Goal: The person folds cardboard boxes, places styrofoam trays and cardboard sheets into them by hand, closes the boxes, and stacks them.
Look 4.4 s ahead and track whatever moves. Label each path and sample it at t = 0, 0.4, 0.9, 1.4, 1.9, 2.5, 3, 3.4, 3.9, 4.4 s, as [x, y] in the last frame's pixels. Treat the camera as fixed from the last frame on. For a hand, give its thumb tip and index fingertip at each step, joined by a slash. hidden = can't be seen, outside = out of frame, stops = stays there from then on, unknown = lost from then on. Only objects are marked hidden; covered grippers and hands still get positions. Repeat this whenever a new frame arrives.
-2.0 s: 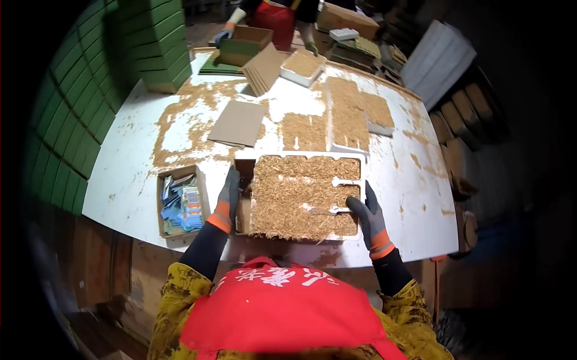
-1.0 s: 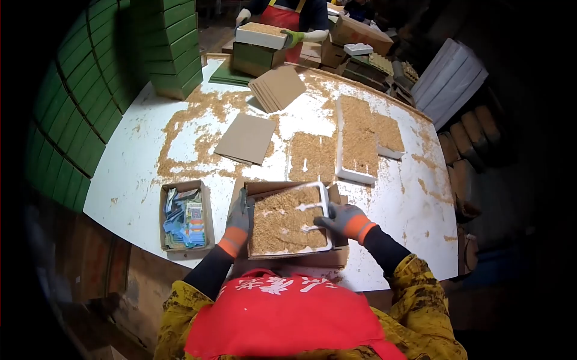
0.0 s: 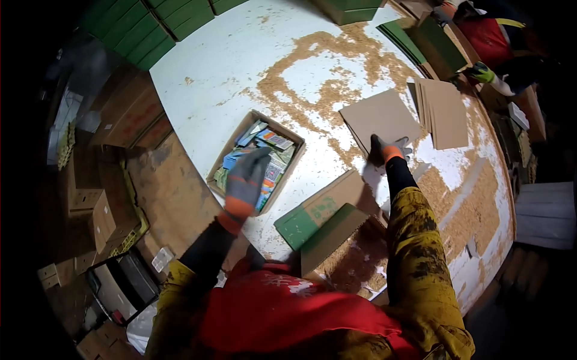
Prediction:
green and brown cardboard box: [347, 252] [347, 252] [347, 252] [342, 263] [359, 251] [366, 265] [149, 106] [186, 112] [183, 117] [183, 117]
green and brown cardboard box: [320, 211] [320, 211] [320, 211] [320, 211] [320, 211] [320, 211] [320, 211] [349, 247] [357, 253] [360, 269]
brown cardboard sheet: [380, 121] [411, 147] [479, 242] [409, 319] [371, 288] [369, 287] [156, 109] [184, 107] [178, 112] [178, 112]
left hand: [267, 163]/[272, 154] [277, 153]/[278, 139] [276, 134]/[272, 129] [352, 279]/[366, 268] [344, 249]/[353, 229] [350, 274]/[339, 228] [135, 138]/[137, 124] [157, 141]/[163, 139] [328, 223]/[318, 191] [319, 240]/[297, 211]
right hand: [373, 135]/[398, 135] [424, 154]/[438, 149] [477, 267]/[480, 258] [390, 320]/[394, 310] [412, 319]/[420, 305] [384, 291]/[393, 279] [355, 287]/[368, 275] [371, 301]/[383, 300] [387, 278]/[395, 283] [401, 313]/[407, 307]

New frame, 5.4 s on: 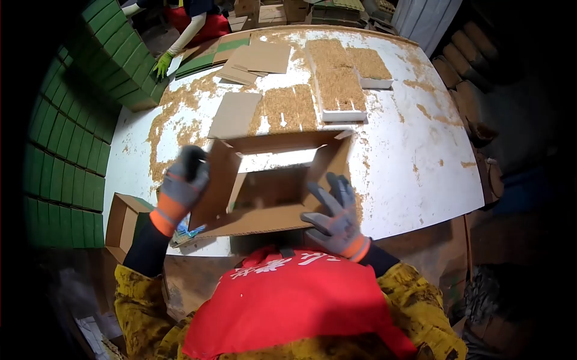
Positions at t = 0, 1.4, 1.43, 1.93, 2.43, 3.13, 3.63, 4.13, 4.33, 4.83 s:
green and brown cardboard box: [275, 184] [263, 178] [257, 174] [263, 206] [268, 212] [254, 200] [272, 199] [292, 205] [294, 199] [293, 199]
styrofoam tray with husks: [341, 93] [341, 93] [341, 93] [341, 93] [347, 101] [407, 208] [343, 181] [267, 197] [271, 199] [262, 203]
left hand: [204, 169]/[202, 161] [194, 189]/[189, 171] [184, 187]/[188, 171] [217, 190]/[209, 175] [221, 198]/[218, 194] [213, 194]/[214, 192] [233, 183]/[230, 172] [228, 187]/[227, 175] [228, 186]/[226, 177] [189, 212]/[178, 213]
right hand: [311, 229]/[311, 214] [313, 153]/[306, 149] [311, 155]/[306, 150] [318, 188]/[304, 181] [357, 125]/[361, 117] [410, 238]/[417, 231] [386, 221]/[389, 199] [303, 201]/[317, 166] [307, 207]/[320, 188] [237, 144]/[242, 139]

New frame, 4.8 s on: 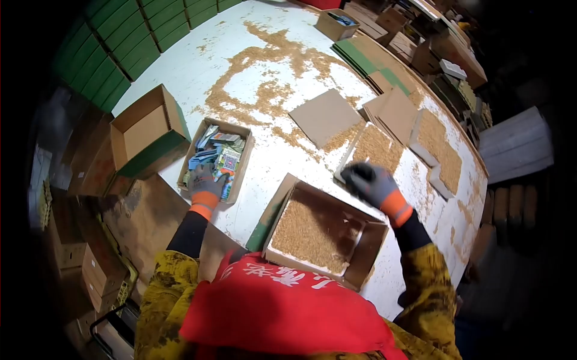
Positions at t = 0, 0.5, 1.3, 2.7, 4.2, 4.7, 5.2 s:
green and brown cardboard box: [325, 234] [325, 234] [316, 241] [333, 240] [153, 111] stops
green and brown cardboard box: [269, 220] [269, 220] [269, 220] [269, 220] [269, 220] [323, 238] [358, 232]
brown cardboard sheet: [325, 118] [328, 116] [367, 231] [329, 245] [140, 109] stops
left hand: [225, 173]/[212, 163] [217, 168]/[211, 167] [300, 215]/[307, 198] [315, 242]/[297, 208] [137, 159]/[134, 161] [291, 211]/[278, 197] [329, 213]/[323, 181]
right hand: [342, 180]/[344, 174] [317, 140]/[323, 130] [388, 268]/[404, 256] [355, 253]/[355, 246] [195, 125]/[202, 104] [369, 254]/[381, 254] [411, 267]/[410, 259]

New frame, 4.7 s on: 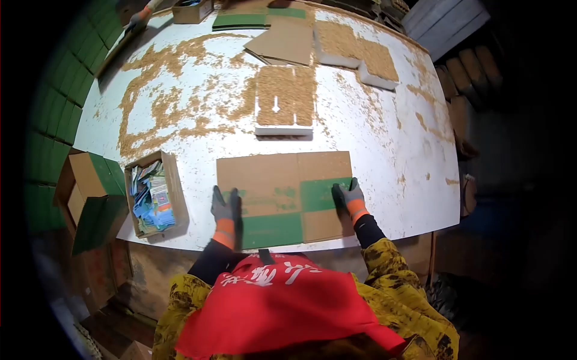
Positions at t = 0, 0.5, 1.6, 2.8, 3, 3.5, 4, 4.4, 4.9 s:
green and brown cardboard box: [285, 198] [313, 178] [292, 215] [283, 183] [255, 174] [269, 195] [274, 189] [272, 195] [264, 191]
styrofoam tray with husks: [284, 99] [284, 99] [284, 99] [284, 99] [284, 99] [284, 99] [291, 115] [333, 117] [344, 167]
left hand: [234, 194]/[218, 188] [222, 179]/[184, 156] [234, 195]/[225, 187] [191, 181]/[190, 162] [166, 180]/[185, 181] [218, 176]/[208, 157] [219, 175]/[212, 157] [217, 175]/[208, 158] [227, 153]/[225, 143]
right hand: [338, 186]/[352, 179] [381, 176]/[375, 168] [341, 266]/[339, 255] [344, 172]/[331, 159] [318, 214]/[321, 190] [315, 71]/[317, 63] [308, 87]/[311, 85] [365, 120]/[362, 106] [394, 202]/[400, 177]

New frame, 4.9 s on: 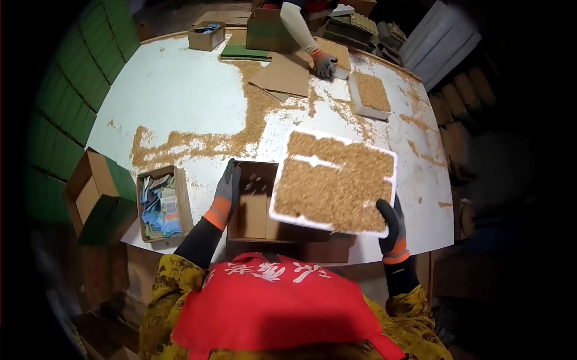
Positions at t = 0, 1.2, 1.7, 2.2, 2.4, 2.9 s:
green and brown cardboard box: [266, 205] [275, 204] stops
styrofoam tray with husks: [334, 183] [271, 206] [271, 206] [271, 206] [271, 206] hidden
brown cardboard sheet: [283, 75] [283, 75] [281, 74] [309, 85] [323, 125] [268, 209]
small printed card: hidden hidden hidden [185, 180] [264, 202] hidden
left hand: [236, 170]/[234, 162] [162, 210]/[155, 212] [155, 212]/[153, 213] [181, 193]/[184, 174] [246, 209]/[250, 189] [236, 199]/[223, 186]
right hand: [378, 211]/[383, 189] [275, 131]/[272, 136] [279, 94]/[283, 82] [350, 89]/[342, 91] [367, 126]/[367, 121] [289, 224]/[286, 201]

